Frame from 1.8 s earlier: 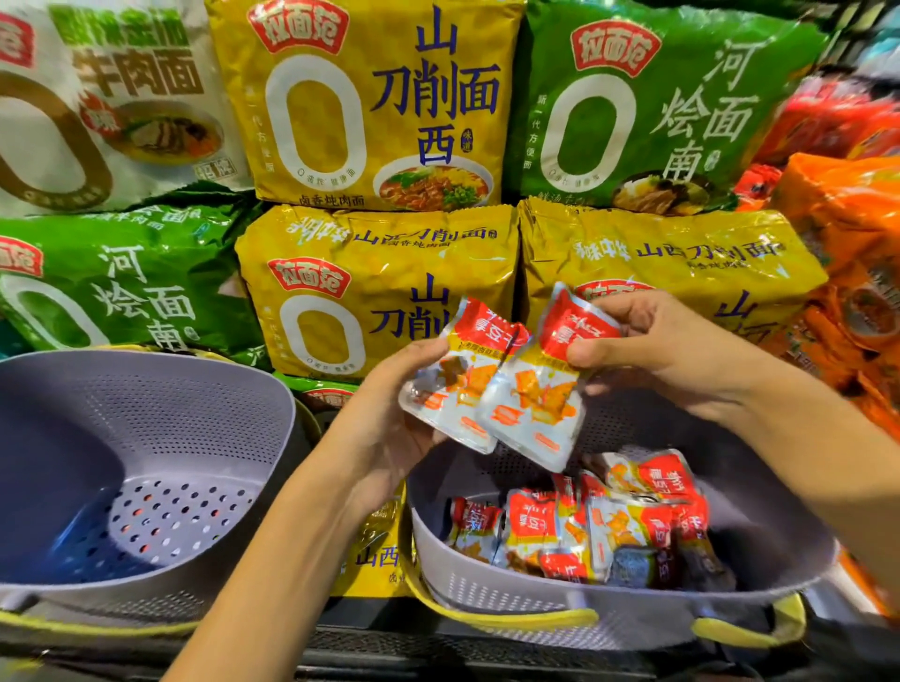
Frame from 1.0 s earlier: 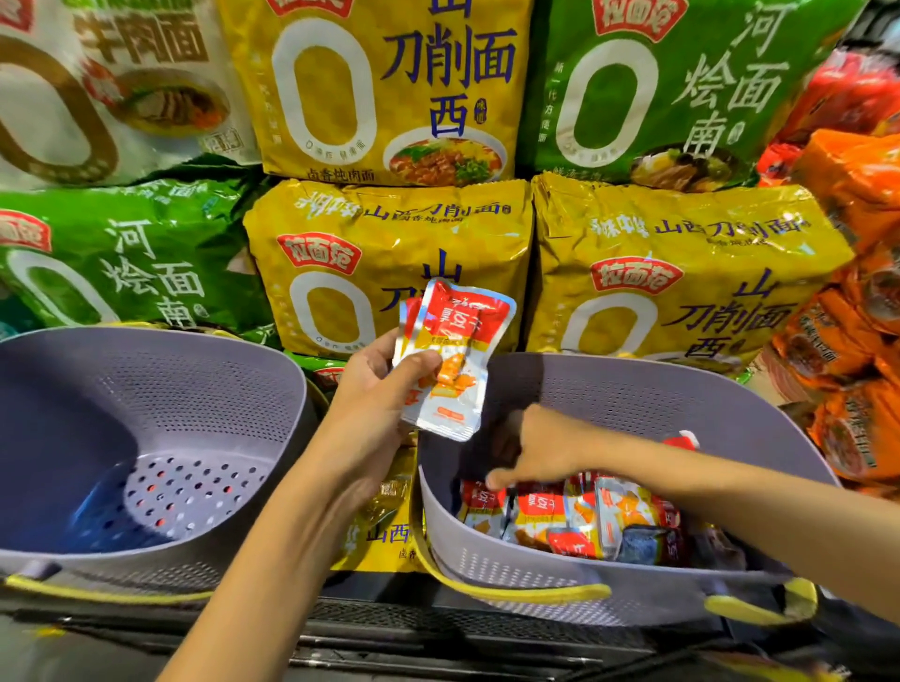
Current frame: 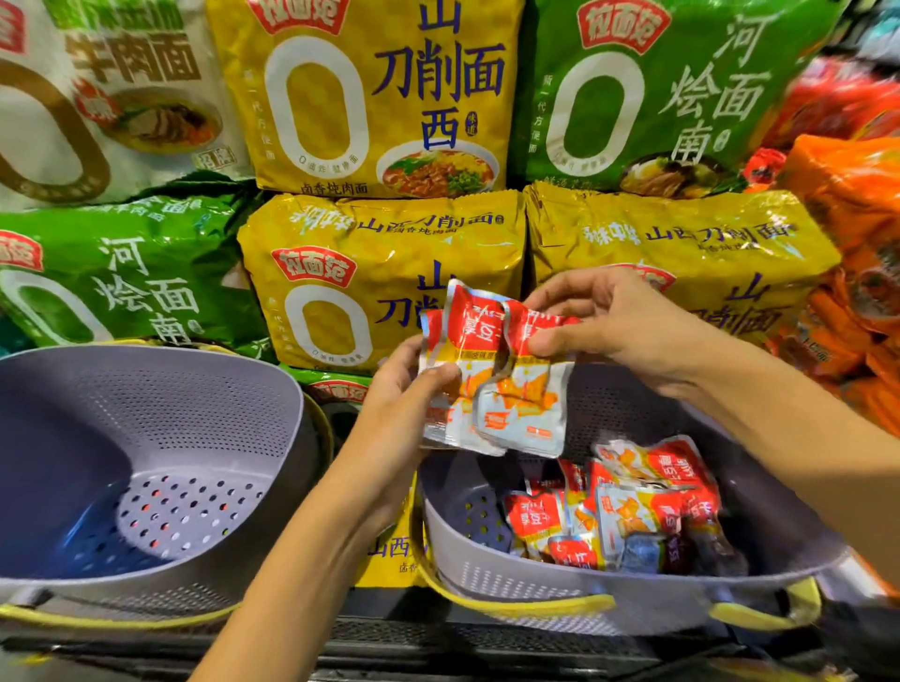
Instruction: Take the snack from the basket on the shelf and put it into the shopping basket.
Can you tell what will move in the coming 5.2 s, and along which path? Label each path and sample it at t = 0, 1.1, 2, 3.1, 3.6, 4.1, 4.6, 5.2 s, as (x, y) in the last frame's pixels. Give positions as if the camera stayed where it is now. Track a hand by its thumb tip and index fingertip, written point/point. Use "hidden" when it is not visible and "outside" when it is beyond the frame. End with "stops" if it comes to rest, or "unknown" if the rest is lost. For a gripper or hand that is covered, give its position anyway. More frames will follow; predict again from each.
stack of red and white snack packets: (461, 368) (479, 367) (479, 369) (494, 366) (495, 365) stops
bunch of red and white snack packets: hidden hidden hidden (627, 478) (640, 442) (617, 514) (533, 499) hidden
left hand: (455, 363)/(463, 338) (514, 382)/(477, 333) (489, 357)/(485, 339) (512, 391)/(484, 339) (508, 394)/(485, 335) (510, 393)/(489, 336) (495, 380)/(483, 336) (494, 384)/(480, 334)
right hand: (535, 358)/(527, 318) (515, 444)/(538, 443) (635, 370)/(593, 325) (640, 465)/(637, 443) (635, 450)/(645, 434) (646, 509)/(647, 485) (570, 496)/(537, 467) (558, 496)/(533, 452)

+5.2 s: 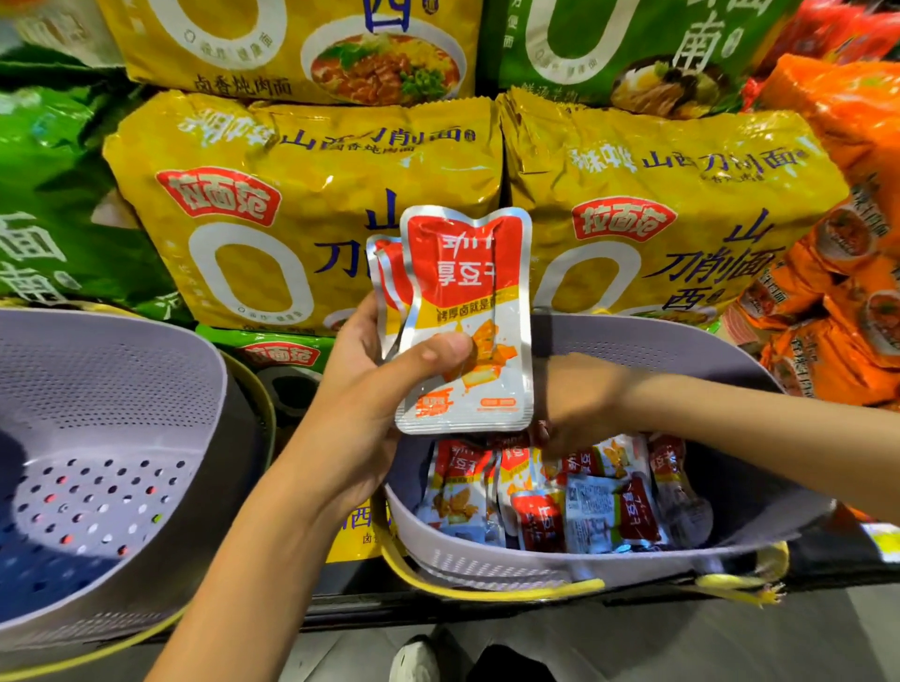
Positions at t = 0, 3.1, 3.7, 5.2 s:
stack of red and white snack packets: (461, 321) (459, 319) (545, 607) hidden
bunch of red and white snack packets: hidden (479, 468) (861, 590) hidden
left hand: (468, 352)/(447, 287) (461, 344)/(443, 285) outside/(534, 583) unknown
right hand: (531, 458)/(503, 410) (467, 427)/(463, 435) (884, 648)/(730, 510) unknown

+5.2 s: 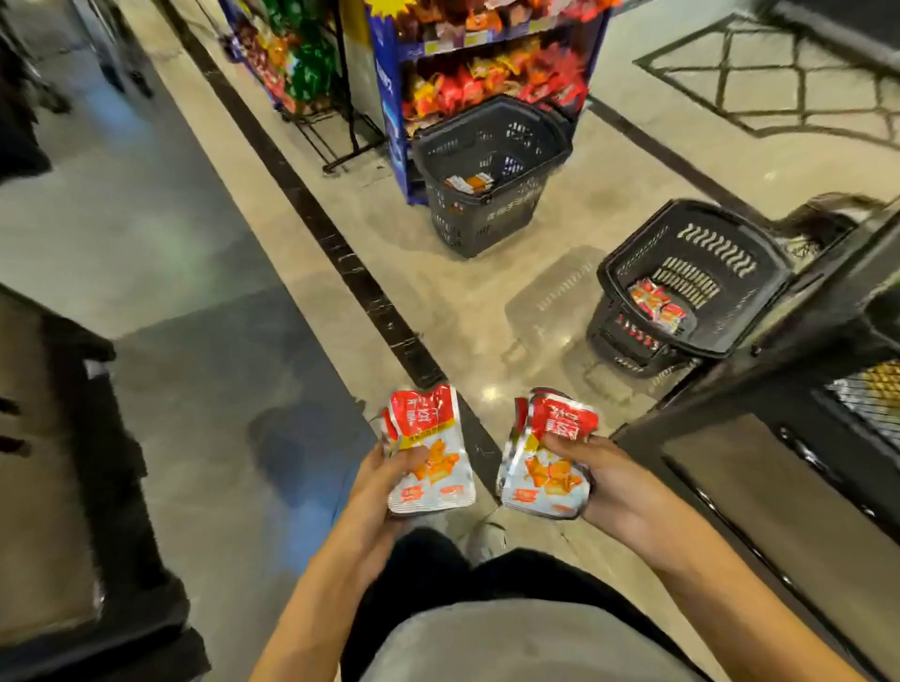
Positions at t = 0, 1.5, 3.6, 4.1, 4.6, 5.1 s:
stack of red and white snack packets: (427, 450) (687, 229) (631, 300) (639, 293) stops
bunch of red and white snack packets: (548, 454) (741, 251) (663, 317) stops
left hand: (434, 459)/(431, 433) (692, 224)/(685, 233) (623, 299)/(622, 299) (628, 295)/(628, 292) (692, 230)/(690, 234) (709, 156)/(705, 167)
right hand: (533, 444)/(515, 437) (734, 247)/(732, 249) (630, 305)/(635, 309) (644, 303)/(649, 310) (714, 253)/(714, 263) (744, 191)/(756, 199)

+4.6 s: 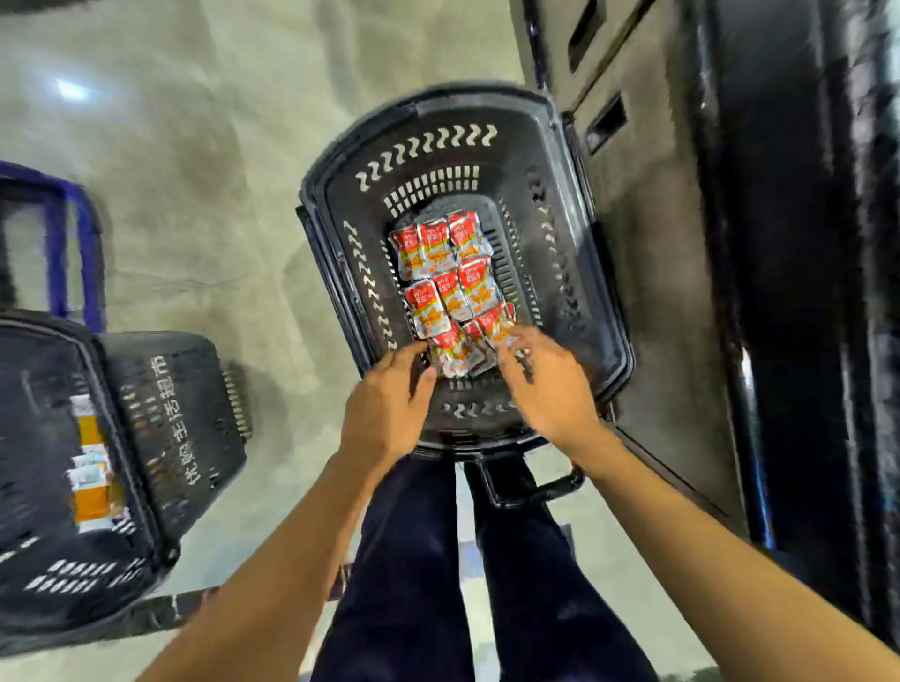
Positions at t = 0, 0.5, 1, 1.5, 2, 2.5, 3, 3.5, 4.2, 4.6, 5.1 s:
left hand: (431, 365)/(425, 340) (358, 603)/(360, 523) outside outside outside outside outside unknown
right hand: (499, 351)/(504, 333) (547, 611)/(559, 523) outside outside outside outside outside outside outside unknown

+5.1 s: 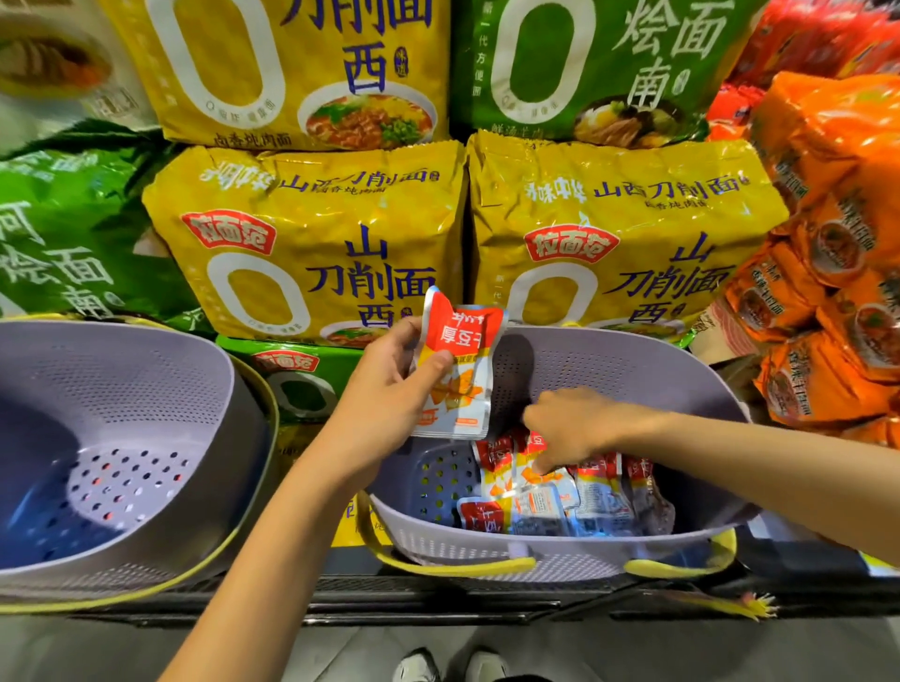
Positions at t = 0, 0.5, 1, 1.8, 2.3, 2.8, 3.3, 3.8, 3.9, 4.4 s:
stack of red and white snack packets: (454, 366) (455, 358) (454, 356) (459, 344) (456, 346) (455, 348) (458, 336) (447, 333) (451, 339) (440, 343)
red and white snack packet: hidden hidden hidden (498, 505) (470, 517) (514, 486) (589, 386) (544, 328) (523, 340) (494, 351)
left hand: (453, 347)/(464, 327) (450, 346)/(465, 322) (451, 347)/(467, 318) (467, 363)/(462, 320) (464, 357)/(461, 319) (463, 355)/(454, 315) (458, 350)/(456, 314) (447, 347)/(451, 322) (451, 345)/(457, 322) (460, 314)/(455, 319)
right hand: (530, 467)/(548, 443) (545, 442)/(540, 444) (569, 460)/(568, 442) (539, 424)/(567, 419) (497, 478)/(485, 483) (512, 485)/(501, 467) (581, 349)/(545, 403) (537, 357)/(513, 333) (525, 364)/(506, 341) (483, 366)/(499, 336)

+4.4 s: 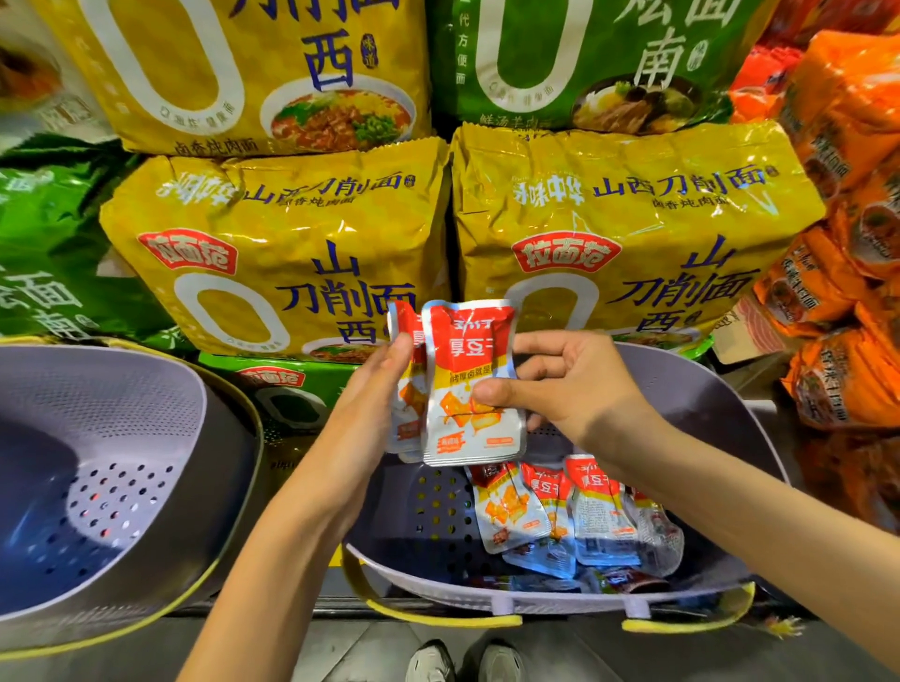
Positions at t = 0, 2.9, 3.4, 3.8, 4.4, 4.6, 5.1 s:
stack of red and white snack packets: (408, 380) (433, 376) (434, 377) (434, 377) (437, 387) (435, 383) (391, 410)
bunch of red and white snack packets: (509, 506) hidden hidden hidden (514, 506) (556, 453) (637, 524)
left hand: (436, 339)/(441, 334) (430, 359)/(437, 327) (433, 360)/(441, 329) (434, 361)/(440, 328) (434, 363)/(441, 335) (430, 351)/(438, 337) (375, 362)/(391, 368)

